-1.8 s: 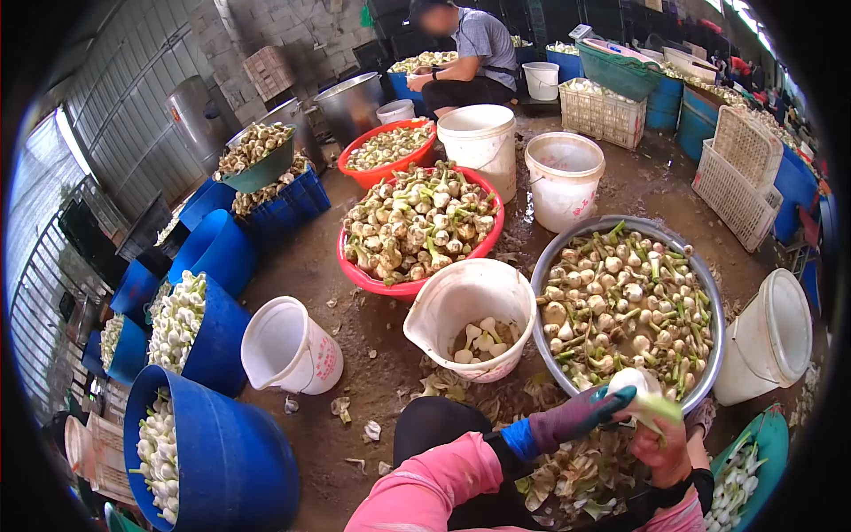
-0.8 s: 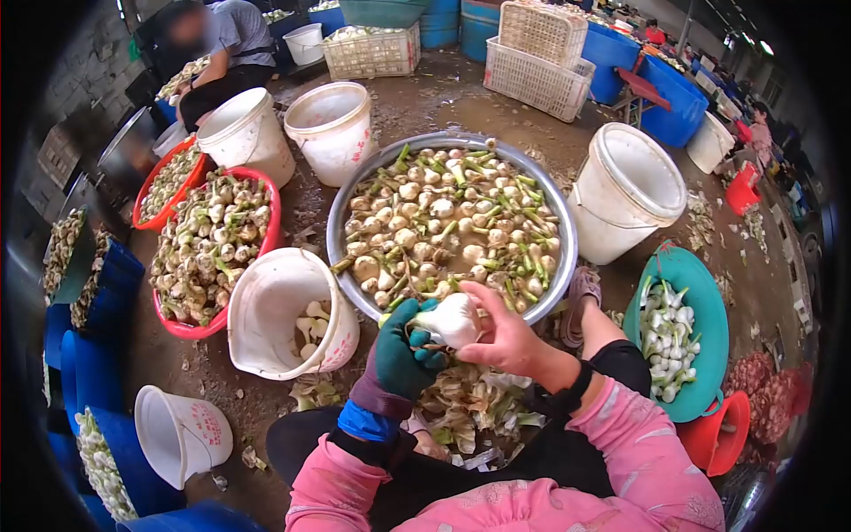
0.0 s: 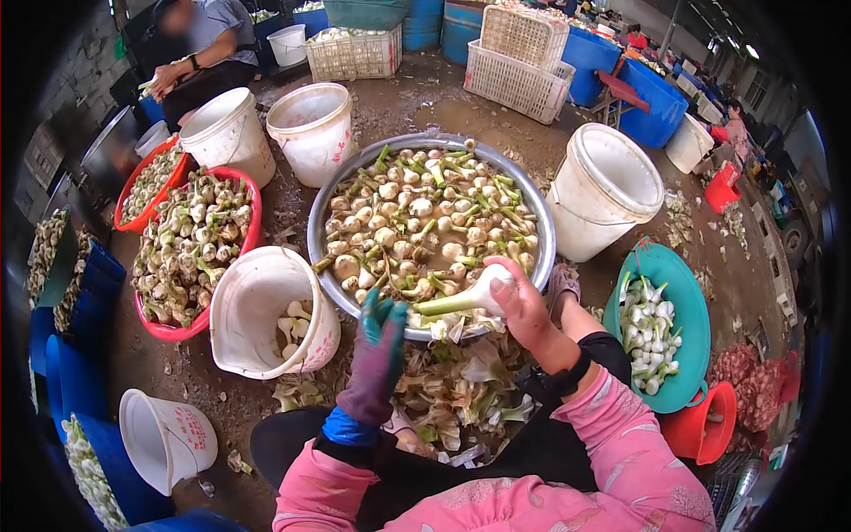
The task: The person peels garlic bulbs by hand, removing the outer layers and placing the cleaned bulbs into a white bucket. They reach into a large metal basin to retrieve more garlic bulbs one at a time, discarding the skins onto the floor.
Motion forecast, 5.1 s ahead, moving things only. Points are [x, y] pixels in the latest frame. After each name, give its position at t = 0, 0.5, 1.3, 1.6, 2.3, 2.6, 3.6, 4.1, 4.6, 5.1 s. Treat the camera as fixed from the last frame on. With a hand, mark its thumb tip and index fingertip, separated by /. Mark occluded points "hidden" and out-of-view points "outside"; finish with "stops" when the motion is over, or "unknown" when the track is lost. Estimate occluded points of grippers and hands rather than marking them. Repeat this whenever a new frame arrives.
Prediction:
garlic bulb with stalk: [489, 291] [445, 312] [479, 261] [509, 212] hidden hidden hidden hidden hidden hidden
garlic bulb with stalk: hidden hidden hidden hidden [456, 278] [430, 274] [438, 311] [440, 327] [375, 306] [424, 323]
left hand: [399, 311]/[392, 296] [456, 338]/[456, 319] [472, 334]/[468, 332] [476, 334]/[471, 330] [456, 308]/[461, 312] [410, 275]/[440, 277] [442, 309]/[441, 296] [432, 317]/[442, 303] [344, 287]/[398, 279] [401, 297]/[444, 308]
right hand: [493, 283]/[485, 266] [444, 329]/[448, 296] [482, 275]/[487, 279] [514, 222]/[515, 231] [458, 258]/[459, 261] [454, 290]/[452, 279] [461, 316]/[456, 299] [486, 324]/[491, 323] [477, 309]/[476, 310] [492, 343]/[490, 348]

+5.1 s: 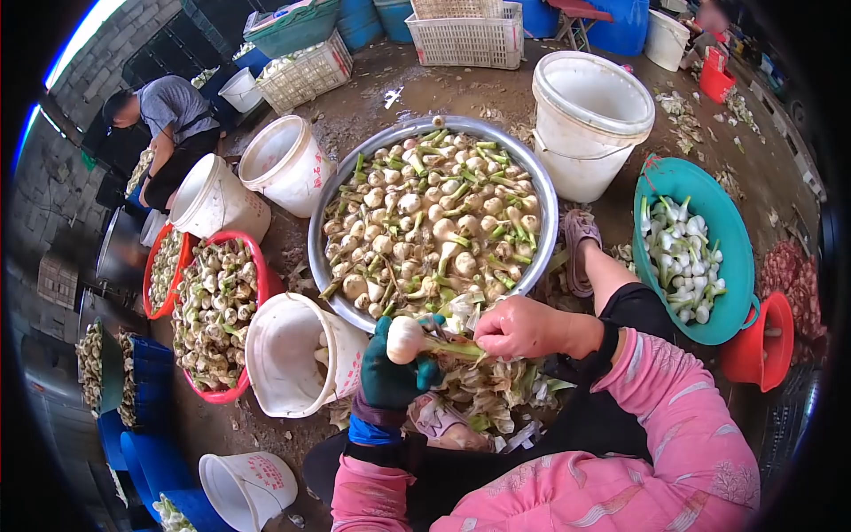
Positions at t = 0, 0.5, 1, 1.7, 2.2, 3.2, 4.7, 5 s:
garlic bulb with stalk: [408, 340] [411, 339] [434, 351] [411, 330] [432, 305] [384, 308] [484, 243] [471, 269]
left hand: [380, 321]/[425, 320] [388, 339]/[412, 316] [420, 348]/[441, 323] [415, 345]/[413, 319] [401, 353]/[399, 328] [334, 324]/[345, 318] [448, 340]/[475, 337] [447, 333]/[472, 332]
right hand: [485, 342]/[488, 345] [475, 348]/[468, 343] [500, 333]/[503, 332] [440, 339]/[426, 360] [455, 325]/[445, 341] [533, 290]/[532, 308] [490, 251]/[497, 253] [481, 270]/[490, 272]

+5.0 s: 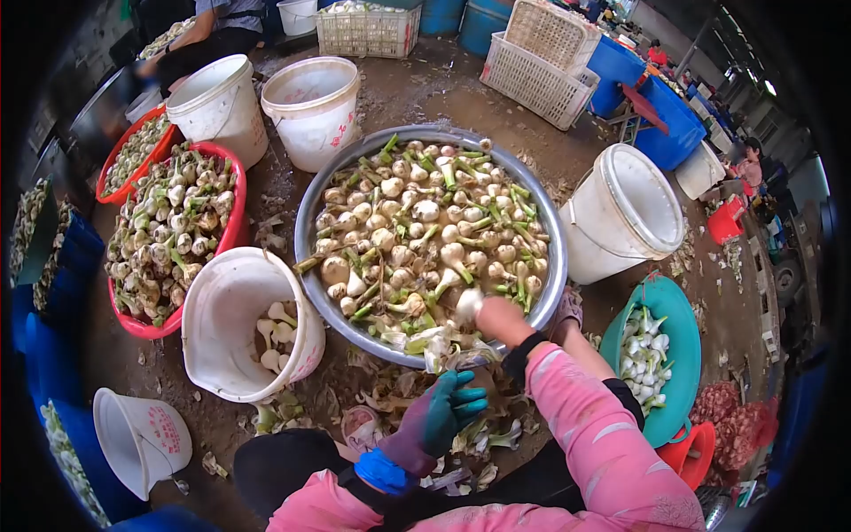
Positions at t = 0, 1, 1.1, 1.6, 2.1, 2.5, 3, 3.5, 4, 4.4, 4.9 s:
garlic bulb with stalk: [452, 254] [452, 254] [452, 254] [460, 252] [481, 388] [471, 393] [467, 362] [469, 391] [440, 384] [442, 401] [471, 387]
left hand: [451, 375]/[472, 380] [474, 389]/[491, 391] [470, 384]/[488, 386] [431, 341]/[454, 342] [475, 392]/[487, 371] [483, 408]/[467, 370] [469, 365]/[469, 350] [479, 405]/[466, 369] [423, 381]/[453, 358] [409, 386]/[459, 371] [463, 384]/[482, 373]
right hand: [480, 313]/[485, 317] [511, 291]/[510, 298] [487, 279]/[487, 279] [459, 274]/[466, 279] [523, 388]/[512, 369] [508, 398]/[503, 397] [497, 364]/[498, 365] [496, 402]/[500, 394] [500, 367]/[504, 371] [511, 399]/[499, 379] [509, 402]/[504, 397]

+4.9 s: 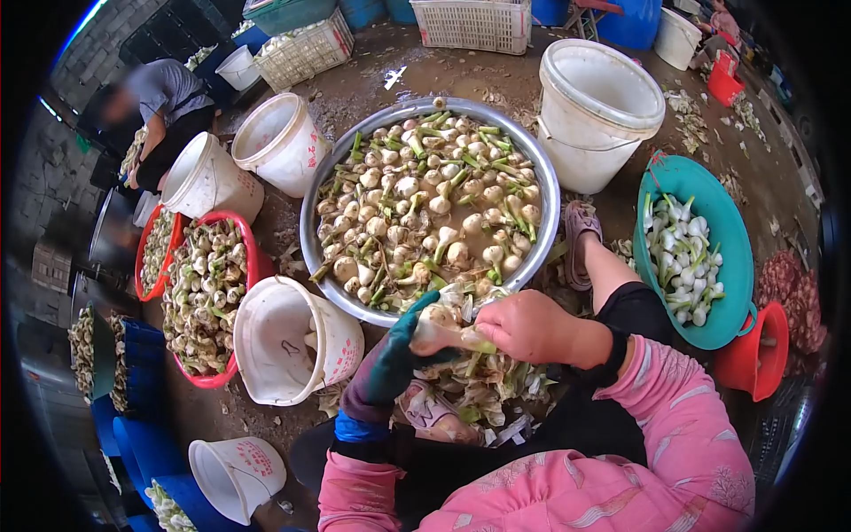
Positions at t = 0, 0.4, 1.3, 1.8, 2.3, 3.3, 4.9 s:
garlic bulb with stalk: [436, 330] [430, 333] [437, 339] [421, 338] [443, 323] [398, 321] [547, 92]
left hand: [411, 328]/[450, 314] [415, 333]/[433, 305] [417, 355]/[440, 318] [414, 342]/[435, 311] [427, 348]/[435, 332] [380, 329]/[414, 314] [403, 318]/[425, 306]
right hand: [483, 336]/[482, 333] [500, 322]/[502, 321] [471, 285]/[467, 310] [440, 335]/[441, 370] [449, 333]/[461, 315] [455, 328]/[466, 345] [506, 227]/[507, 225]

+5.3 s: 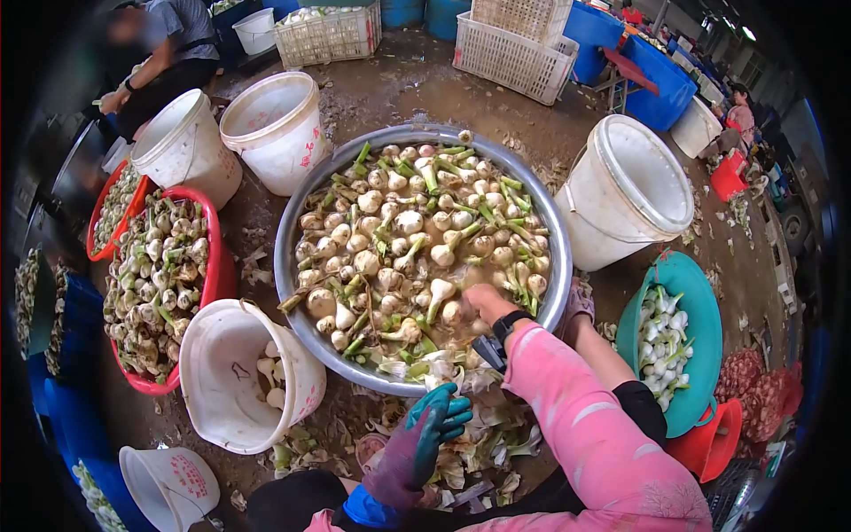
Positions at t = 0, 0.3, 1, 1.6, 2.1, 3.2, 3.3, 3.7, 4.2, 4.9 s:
garlic bulb with stalk: [469, 306] [440, 330] [430, 402] [414, 417] [434, 408] [389, 390] [412, 395] [387, 391] [657, 168] hidden
left hand: [437, 397]/[452, 387] [392, 379]/[439, 372] [475, 472]/[447, 424] [409, 427]/[439, 390] [463, 476]/[458, 457] [327, 411]/[352, 415] [356, 414]/[383, 415] [336, 405]/[360, 404] [417, 407]/[435, 390] [411, 376]/[437, 370]
right hand: [458, 298]/[461, 304] [450, 360]/[444, 349] [487, 460]/[495, 454] [462, 442]/[458, 435] [489, 462]/[469, 470] [480, 436]/[492, 427] [474, 444]/[468, 401] [467, 436]/[470, 414] [584, 210]/[569, 213] [465, 288]/[467, 285]

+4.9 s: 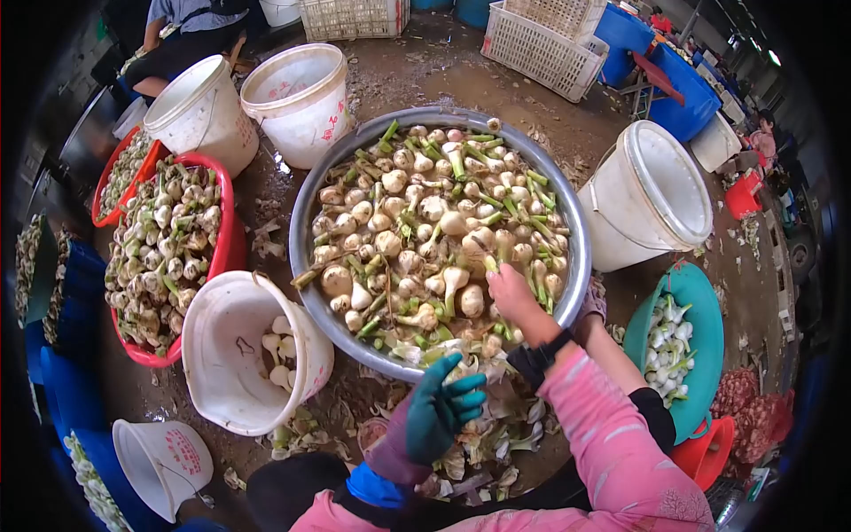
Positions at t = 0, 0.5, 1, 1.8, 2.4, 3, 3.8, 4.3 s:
garlic bulb with stalk: [479, 245] [494, 436] [488, 466] [476, 418] [466, 412] [484, 409] [517, 435] [467, 416]
left hand: [435, 365]/[461, 360] [478, 440]/[510, 427] [484, 481]/[495, 433] [494, 442]/[473, 398] [460, 430]/[479, 404] [485, 439]/[466, 399] [507, 465]/[527, 453] [429, 442]/[431, 414]
right hand: [487, 277]/[489, 275] [541, 447]/[532, 422] [532, 428]/[532, 427] [502, 424]/[503, 419] [512, 419]/[496, 429] [488, 419]/[487, 413] [538, 440]/[542, 436] [511, 435]/[526, 427]

